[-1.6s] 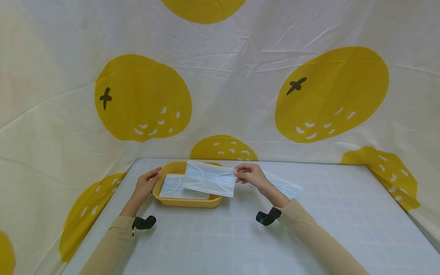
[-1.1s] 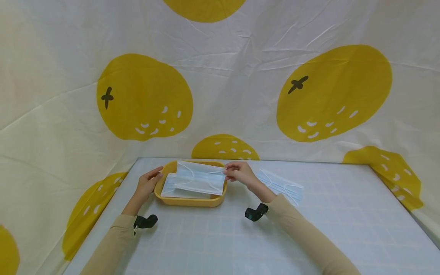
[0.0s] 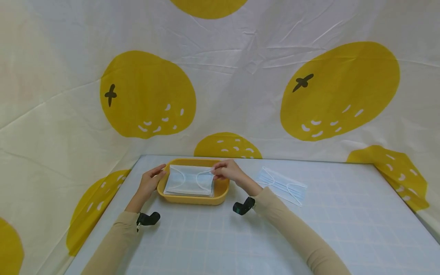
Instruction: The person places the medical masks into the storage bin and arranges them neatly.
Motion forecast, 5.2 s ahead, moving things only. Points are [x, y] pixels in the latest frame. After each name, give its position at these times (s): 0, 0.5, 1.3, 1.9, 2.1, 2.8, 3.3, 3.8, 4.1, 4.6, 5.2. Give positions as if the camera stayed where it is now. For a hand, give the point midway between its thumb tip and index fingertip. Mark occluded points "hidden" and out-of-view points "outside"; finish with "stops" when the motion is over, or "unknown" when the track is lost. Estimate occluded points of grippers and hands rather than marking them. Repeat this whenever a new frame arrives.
right hand: [210, 171] [207, 176] [207, 177] [209, 174] [208, 172] [214, 176] [228, 178] [245, 181] [254, 182] [271, 186] [289, 186]

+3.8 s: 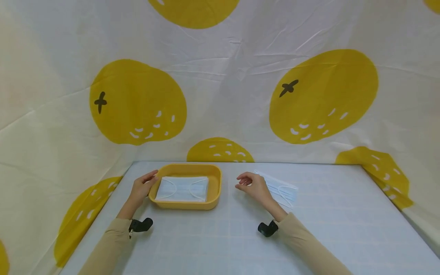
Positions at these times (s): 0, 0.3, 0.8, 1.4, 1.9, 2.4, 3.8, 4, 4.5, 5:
right hand: [236, 184] [245, 185] [262, 189] [279, 188] [295, 187] stops

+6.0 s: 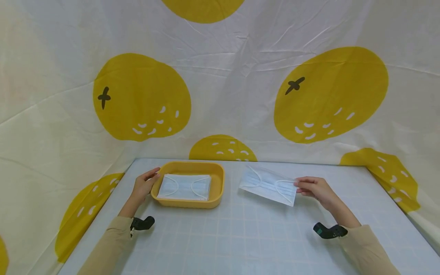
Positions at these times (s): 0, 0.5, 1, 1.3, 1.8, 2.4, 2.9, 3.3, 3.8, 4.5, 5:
light blue medical mask: [268, 186] [263, 182] [253, 178] [244, 179] [230, 179] [212, 179] [204, 180] [199, 185] [190, 185] [183, 186] [183, 187]
right hand: [296, 182] [292, 178] [281, 175] [272, 175] [256, 174] [239, 174] [229, 175] [222, 177] [212, 177] [203, 178] [202, 180]

